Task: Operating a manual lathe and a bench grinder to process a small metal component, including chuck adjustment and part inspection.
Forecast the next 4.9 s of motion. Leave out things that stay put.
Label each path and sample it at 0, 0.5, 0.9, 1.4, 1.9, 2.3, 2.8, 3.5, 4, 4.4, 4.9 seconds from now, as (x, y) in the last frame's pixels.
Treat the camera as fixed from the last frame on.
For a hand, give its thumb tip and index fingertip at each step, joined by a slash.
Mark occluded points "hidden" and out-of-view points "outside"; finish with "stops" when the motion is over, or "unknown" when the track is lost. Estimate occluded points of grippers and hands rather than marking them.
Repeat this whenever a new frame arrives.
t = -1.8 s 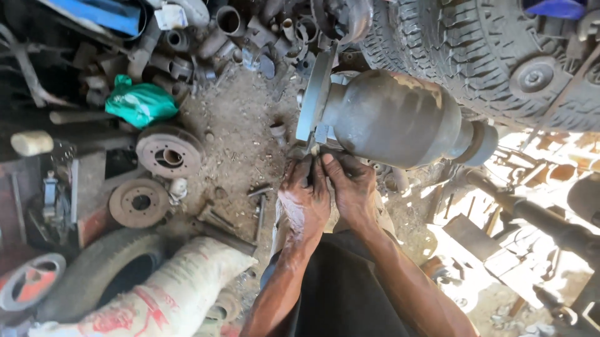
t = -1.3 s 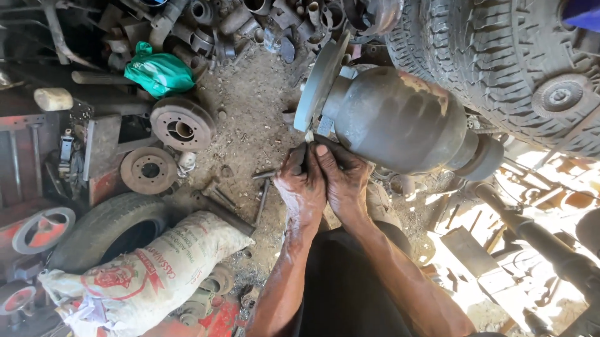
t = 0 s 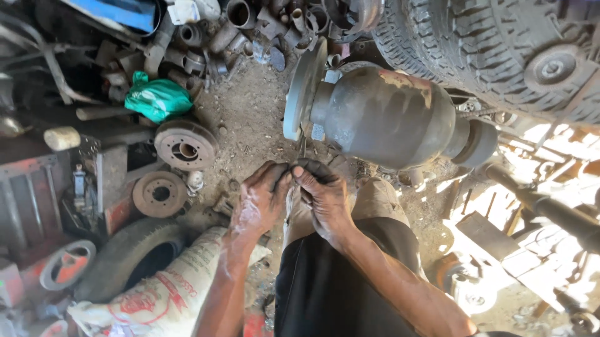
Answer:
small flat metal tool bit: (292, 168) (279, 149) stops
left hand: (292, 172)/(293, 171) (272, 159)/(274, 148) stops
right hand: (293, 165)/(293, 164) (281, 154)/(279, 153) (281, 155)/(281, 162) stops

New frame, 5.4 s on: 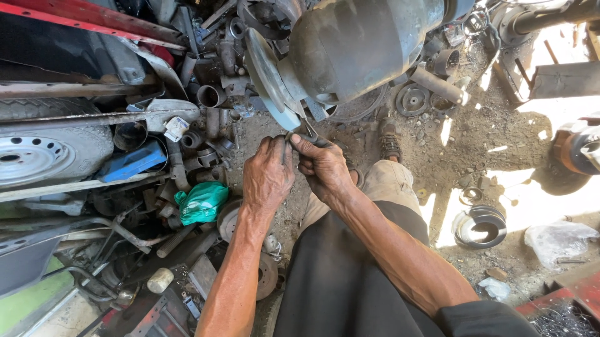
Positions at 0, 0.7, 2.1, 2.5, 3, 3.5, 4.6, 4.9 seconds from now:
small flat metal tool bit: (289, 136) (366, 192) outside outside outside hidden hidden hidden
left hand: (290, 144)/(285, 145) (375, 199)/(369, 198) outside outside outside unknown
right hand: (290, 135)/(299, 144) (367, 190)/(366, 187) outside outside outside unknown

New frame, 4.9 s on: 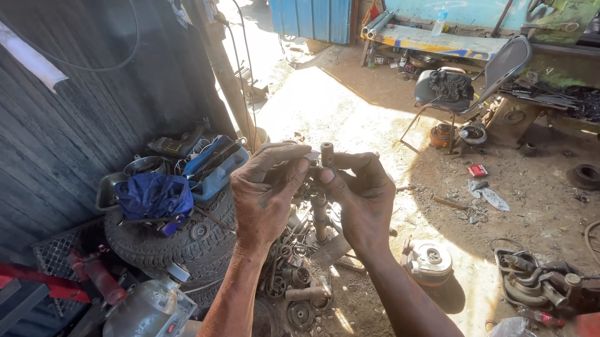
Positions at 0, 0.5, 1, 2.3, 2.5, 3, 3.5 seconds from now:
small flat metal tool bit: (312, 156) (303, 152) (301, 152) (290, 164) (287, 166) hidden hidden
small cylindrical metal sleeve: (327, 155) (319, 151) (315, 150) (304, 163) (301, 164) (279, 183) hidden
left hand: (309, 159)/(309, 149) (301, 154)/(302, 146) (299, 153)/(300, 145) (284, 164)/(285, 157) (280, 165)/(282, 158) (262, 195)/(260, 186) outside
right hand: (322, 173)/(334, 164) (314, 169)/(326, 161) (312, 170)/(324, 164) (292, 176)/(307, 167) (289, 178)/(304, 168) (279, 195)/(288, 185) outside

